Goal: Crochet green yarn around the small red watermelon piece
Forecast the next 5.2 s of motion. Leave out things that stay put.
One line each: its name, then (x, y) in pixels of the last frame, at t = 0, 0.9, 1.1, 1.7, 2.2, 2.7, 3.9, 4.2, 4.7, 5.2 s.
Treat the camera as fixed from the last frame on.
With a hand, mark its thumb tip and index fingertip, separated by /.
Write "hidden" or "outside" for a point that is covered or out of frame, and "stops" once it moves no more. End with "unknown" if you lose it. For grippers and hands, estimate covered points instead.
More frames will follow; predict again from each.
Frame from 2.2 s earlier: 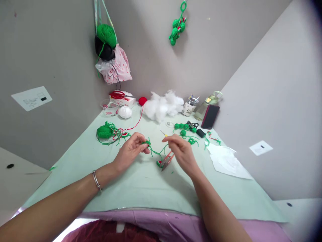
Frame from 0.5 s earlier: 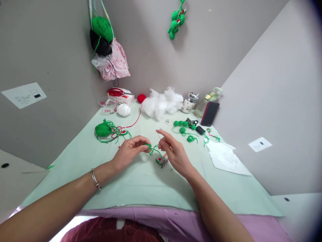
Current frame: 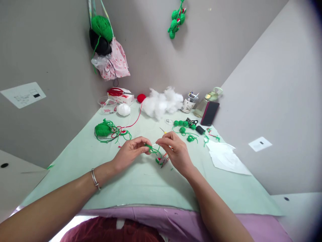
small green and red crocheted watermelon piece: (149, 147) (151, 149) (150, 149) (145, 150) (146, 147) (151, 150) (152, 153) (152, 153) (148, 151) (149, 150)
thin metal needle threaded with green yarn: (155, 144) (154, 145) (151, 145) (174, 135) (183, 128) (161, 142) (156, 149) (154, 150) (166, 142) (180, 133)
left hand: (151, 148)/(151, 147) (151, 149)/(151, 149) (152, 148)/(150, 148) (150, 153)/(145, 150) (151, 150)/(144, 148) (153, 152)/(152, 150) (154, 154)/(154, 153) (154, 153)/(153, 151) (153, 150)/(148, 148) (153, 152)/(150, 150)
right hand: (161, 142)/(156, 144) (157, 145)/(153, 145) (155, 147)/(150, 146) (178, 131)/(177, 135) (193, 125)/(192, 129) (166, 141)/(163, 143) (162, 146)/(157, 150) (159, 146)/(155, 150) (153, 150)/(148, 150) (186, 129)/(183, 133)

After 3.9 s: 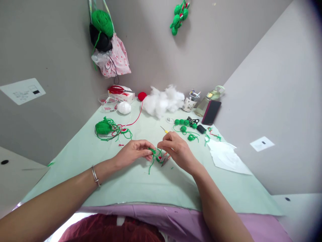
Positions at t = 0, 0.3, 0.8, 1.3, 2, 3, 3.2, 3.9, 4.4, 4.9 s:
thin metal needle threaded with green yarn: (157, 148) (155, 148) (167, 141) (181, 131) (155, 145) (155, 147) (160, 142) (157, 146) (157, 149) (157, 154)
left hand: (154, 152)/(155, 151) (155, 151)/(154, 150) (154, 149)/(149, 146) (154, 151)/(151, 148) (152, 145)/(149, 145) (154, 158)/(152, 156) (155, 157)/(153, 156) (153, 152)/(156, 152) (153, 153)/(157, 154) (153, 157)/(156, 155)
right hand: (163, 144)/(158, 149) (160, 145)/(156, 149) (153, 149)/(148, 148) (187, 128)/(185, 132) (157, 146)/(156, 148) (161, 147)/(157, 151) (164, 143)/(160, 146) (162, 145)/(160, 148) (161, 147)/(158, 152) (158, 154)/(156, 158)

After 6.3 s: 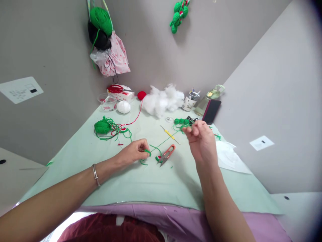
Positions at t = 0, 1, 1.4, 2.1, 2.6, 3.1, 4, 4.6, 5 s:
thin metal needle threaded with green yarn: (187, 129) (155, 146) (154, 147) (153, 148) (155, 146) (153, 148) (172, 137) (185, 129) (185, 124)
right hand: (196, 122)/(195, 128) (160, 144)/(157, 147) (160, 147)/(155, 151) (156, 148)/(152, 150) (159, 146)/(155, 149) (156, 147)/(154, 149) (152, 151)/(149, 156) (189, 123)/(188, 131) (187, 125)/(186, 126)

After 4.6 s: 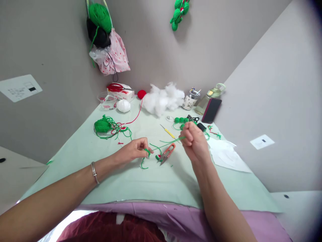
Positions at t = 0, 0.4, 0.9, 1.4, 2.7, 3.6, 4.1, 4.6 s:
thin metal needle threaded with green yarn: (185, 128) (185, 123) (157, 142) (156, 144) (156, 147) (174, 134) (185, 126) (177, 134)
left hand: (150, 155)/(145, 151) (152, 150)/(149, 148) (153, 147)/(153, 146) (153, 147)/(151, 148) (153, 150)/(154, 152) (152, 146)/(151, 150) (151, 149)/(149, 149) (154, 149)/(153, 148)
right hand: (189, 122)/(188, 129) (187, 124)/(186, 124) (161, 142)/(157, 145) (161, 143)/(157, 146) (160, 147)/(156, 150) (154, 148)/(150, 150) (194, 122)/(194, 127) (179, 133)/(179, 137)

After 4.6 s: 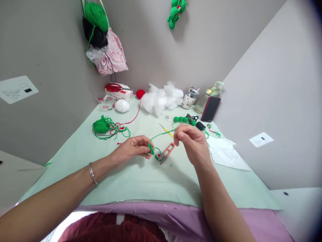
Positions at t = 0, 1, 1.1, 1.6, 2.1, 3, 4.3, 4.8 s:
thin metal needle threaded with green yarn: (176, 134) (157, 147) (155, 149) (156, 148) (157, 148) (150, 143) (157, 142) (156, 144)
right hand: (178, 132)/(177, 136) (163, 146)/(159, 146) (160, 149)/(157, 150) (161, 149)/(158, 152) (161, 149)/(158, 152) (154, 148)/(148, 144) (163, 142)/(159, 143) (161, 142)/(157, 145)

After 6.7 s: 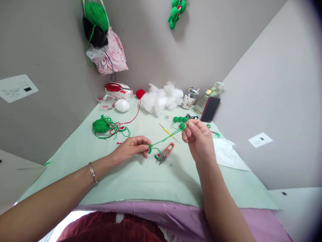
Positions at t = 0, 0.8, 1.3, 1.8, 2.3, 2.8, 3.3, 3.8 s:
small green and red crocheted watermelon piece: (149, 149) (150, 147) (150, 148) (150, 149) (147, 152) (143, 148) (144, 145) (145, 145)
thin metal needle threaded with green yarn: (187, 123) (157, 143) (155, 144) (153, 143) (154, 141) (156, 139) (185, 126) (153, 141)
left hand: (151, 147)/(150, 147) (150, 145)/(151, 147) (149, 146)/(151, 147) (151, 146)/(151, 148) (151, 149)/(148, 151) (146, 148)/(143, 148) (147, 144)/(147, 144) (147, 141)/(148, 145)
right hand: (189, 122)/(188, 126) (161, 142)/(158, 146) (159, 143)/(155, 147) (156, 144)/(153, 145) (155, 146)/(147, 148) (162, 141)/(156, 145) (190, 122)/(188, 125) (157, 143)/(153, 145)

